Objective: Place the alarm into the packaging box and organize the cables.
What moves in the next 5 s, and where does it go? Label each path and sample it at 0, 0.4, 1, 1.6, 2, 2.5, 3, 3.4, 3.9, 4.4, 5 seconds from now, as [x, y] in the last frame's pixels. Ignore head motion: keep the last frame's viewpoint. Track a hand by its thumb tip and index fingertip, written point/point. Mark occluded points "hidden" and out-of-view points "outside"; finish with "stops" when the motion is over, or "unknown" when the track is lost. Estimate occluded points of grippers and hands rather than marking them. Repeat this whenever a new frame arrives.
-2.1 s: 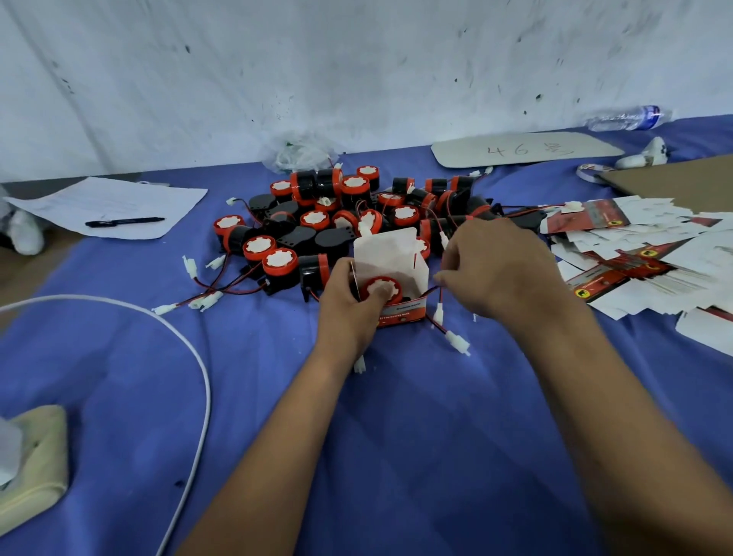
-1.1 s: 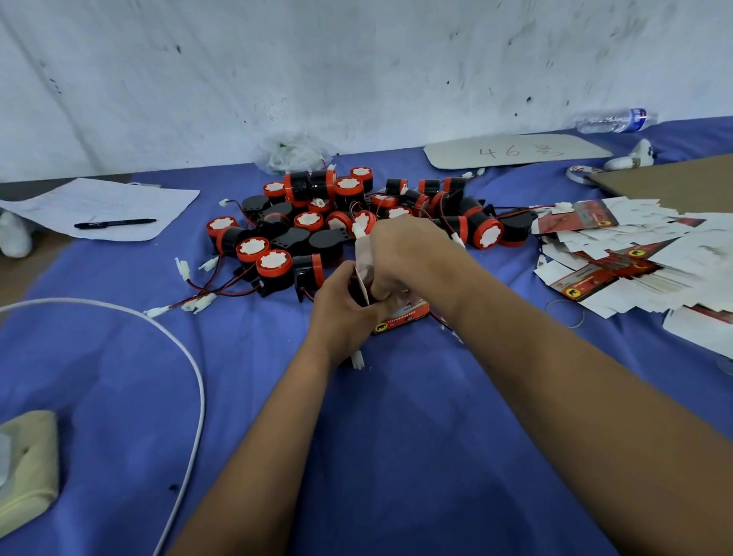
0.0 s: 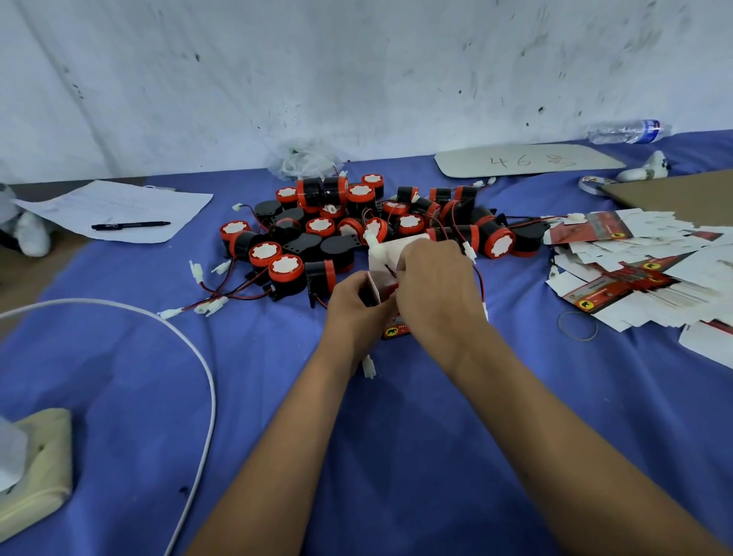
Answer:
red and white packaging box: [392, 298] [394, 298] [396, 314] [395, 308] [396, 307] [395, 298] [395, 305] [405, 297] [404, 299] [401, 312] [400, 315]
left hand: [399, 294]/[397, 288] [403, 292]/[395, 280] [391, 295]/[398, 296] [395, 303]/[397, 289] [406, 314]/[398, 290] [404, 326]/[398, 293] [388, 324]/[395, 291] [388, 278]/[398, 284] [395, 290]/[390, 273] [376, 301]/[396, 281] [397, 320]/[395, 291]
right hand: [412, 274]/[406, 275] [417, 287]/[408, 280] [357, 246]/[382, 295] [379, 270]/[372, 272] [386, 288]/[379, 284] [397, 298]/[383, 287] [394, 308]/[389, 311] [401, 303]/[398, 306] [441, 283]/[420, 266] [423, 297]/[405, 284] [399, 326]/[404, 301]

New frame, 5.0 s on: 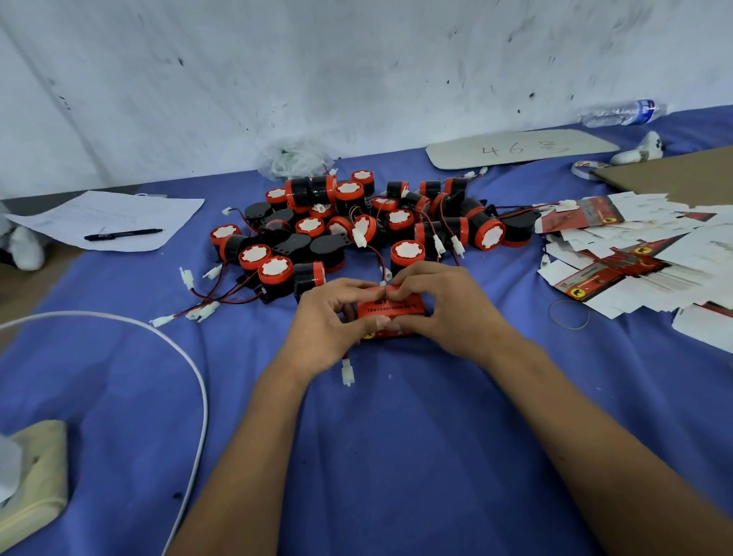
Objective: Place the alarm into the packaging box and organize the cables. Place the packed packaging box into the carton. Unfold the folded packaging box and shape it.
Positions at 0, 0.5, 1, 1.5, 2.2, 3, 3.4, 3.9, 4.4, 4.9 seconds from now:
red and white packaging box: [389, 312] [385, 311] [386, 308] [385, 304] [381, 304] [383, 299] [719, 241] hidden hidden hidden
left hand: [386, 317]/[384, 288] [383, 335]/[381, 282] [385, 329]/[381, 279] [375, 316]/[372, 290] [383, 317]/[384, 289] [368, 316]/[374, 305] [730, 250]/[730, 222] outside outside [623, 257]/[592, 230]
right hand: [388, 323]/[393, 298] [387, 309]/[383, 285] [390, 304]/[379, 281] [409, 298]/[402, 288] [401, 299]/[399, 291] [386, 310]/[387, 292] [723, 241]/[713, 224] outside outside [638, 228]/[623, 198]

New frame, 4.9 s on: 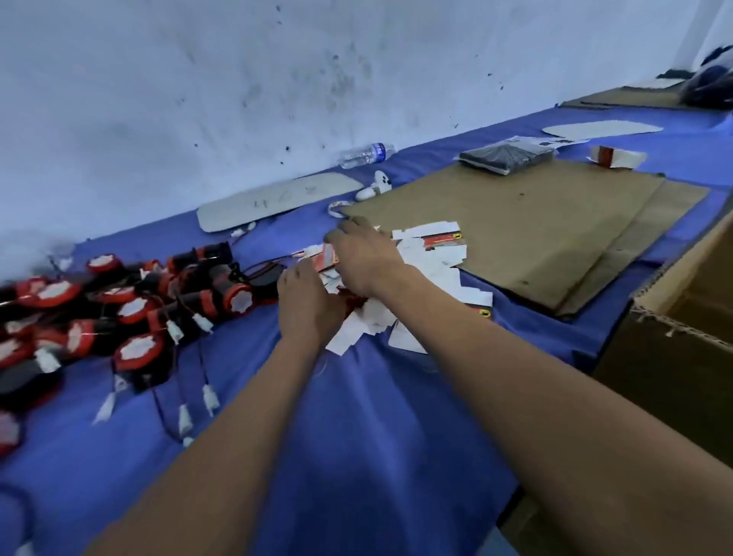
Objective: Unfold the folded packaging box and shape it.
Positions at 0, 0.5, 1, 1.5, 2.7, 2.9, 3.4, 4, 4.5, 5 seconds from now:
red and white packaging box: [325, 257] [308, 260] [105, 428] [67, 423] [47, 420] [68, 392] [83, 391] [74, 399] [91, 389] [68, 397]
left hand: [345, 293]/[320, 275] [273, 281]/[264, 259] [57, 429]/[73, 409] outside/[4, 424] outside [43, 430]/outside [13, 430]/outside [37, 436]/outside [54, 436]/[1, 374] [30, 433]/outside
right hand: [348, 266]/[334, 242] [341, 247]/[328, 242] [16, 470]/[63, 357] outside/[38, 376] [0, 437]/[15, 387] [4, 432]/[34, 387] [49, 446]/[18, 414] [64, 469]/outside [64, 454]/[25, 418] [71, 453]/[17, 399]

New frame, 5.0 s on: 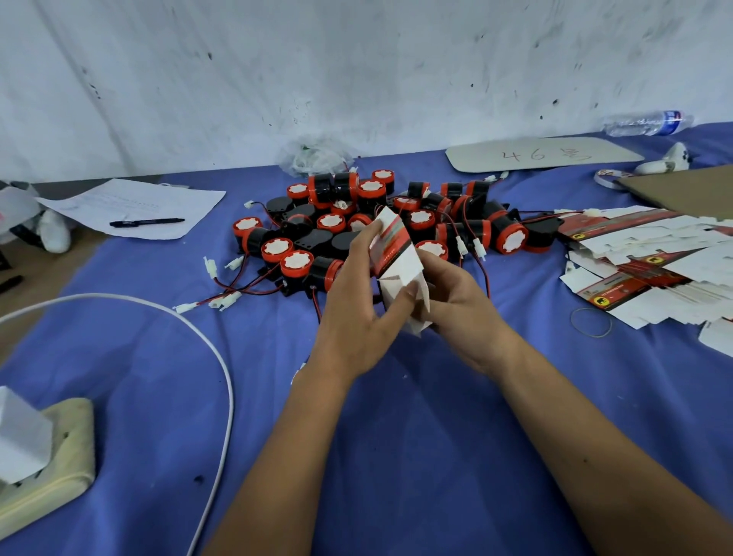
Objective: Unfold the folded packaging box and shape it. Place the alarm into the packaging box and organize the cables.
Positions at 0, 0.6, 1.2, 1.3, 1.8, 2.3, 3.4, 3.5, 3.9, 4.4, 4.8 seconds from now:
red and white packaging box: [399, 266] [400, 264] [392, 279] [386, 280] [387, 265] [414, 265] [419, 277] [418, 278] [410, 275] [406, 279] [386, 291]
left hand: [413, 277]/[379, 219] [404, 305]/[382, 226] [386, 276]/[370, 230] [376, 272]/[363, 233] [384, 266]/[369, 241] [407, 287]/[412, 244] [422, 307]/[405, 238] [417, 311]/[405, 240] [424, 308]/[400, 236] [402, 294]/[388, 253] [347, 287]/[355, 267]
right hand: [407, 306]/[393, 251] [397, 302]/[393, 257] [409, 306]/[386, 259] [407, 303]/[385, 257] [400, 287]/[399, 251] [411, 278]/[408, 258] [413, 272]/[409, 256] [411, 271]/[413, 254] [417, 275]/[417, 256] [404, 323]/[398, 299] [440, 271]/[436, 265]

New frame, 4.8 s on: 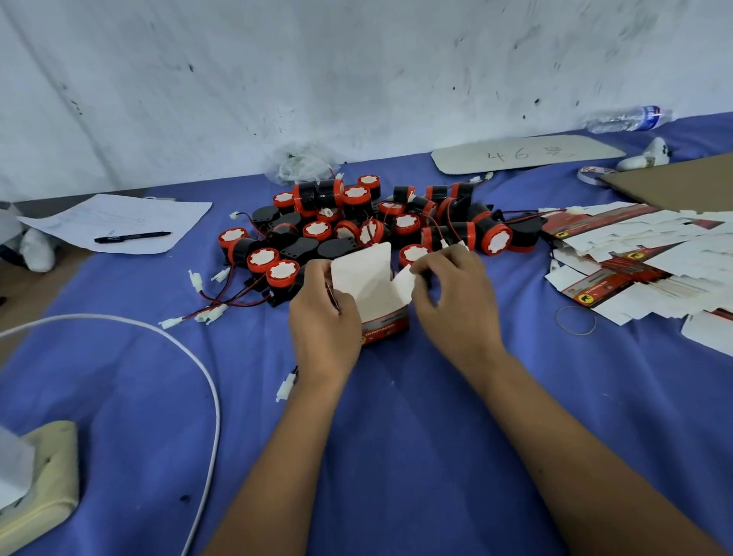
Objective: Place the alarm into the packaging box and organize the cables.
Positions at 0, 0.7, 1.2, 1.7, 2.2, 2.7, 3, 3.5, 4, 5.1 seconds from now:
red and black alarm with cable: [413, 256] [424, 289] [339, 286] [363, 292] [375, 294] [387, 300] hidden hidden hidden hidden
left hand: [333, 295]/[340, 275] [324, 292]/[331, 287] [350, 296]/[363, 291] [348, 301]/[357, 284] [361, 282]/[367, 278] [374, 288]/[366, 288] [365, 293]/[362, 298] [369, 290]/[366, 290] [383, 289]/[373, 289] [378, 298]/[372, 290]
right hand: [424, 276]/[420, 270] [413, 290]/[429, 264] [354, 309]/[350, 266] [357, 307]/[360, 270] [386, 304]/[376, 266] [432, 282]/[434, 273] [384, 285]/[386, 278] [385, 286]/[389, 263] [396, 280]/[394, 262] [385, 276]/[384, 267]

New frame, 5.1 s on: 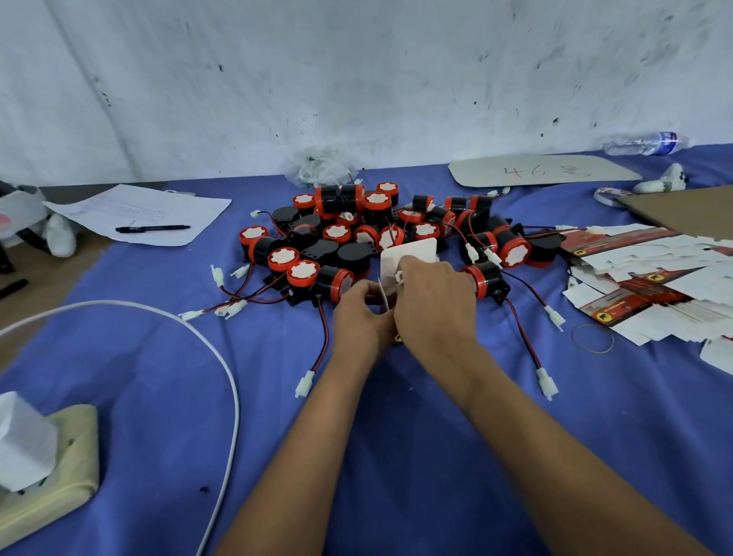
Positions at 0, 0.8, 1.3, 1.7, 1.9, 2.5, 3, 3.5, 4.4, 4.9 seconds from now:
red and white packaging box: [396, 298] [406, 298] [408, 318] [412, 310] [413, 313] [417, 297] [421, 310] [417, 311] [418, 310] [416, 327]
left hand: [398, 303]/[392, 296] [394, 304]/[403, 301] [397, 304]/[407, 296] [408, 304]/[406, 295] [407, 313]/[411, 302] [415, 339]/[414, 299] [410, 289]/[411, 302] [401, 297]/[405, 276] [400, 296]/[406, 279] [376, 313]/[407, 306]
right hand: [407, 283]/[407, 274] [367, 272]/[402, 301] [388, 264]/[403, 273] [404, 281]/[403, 282] [401, 297]/[398, 303] [415, 319]/[412, 339] [445, 285]/[426, 291] [457, 279]/[442, 279] [438, 286]/[428, 286] [434, 320]/[419, 301]

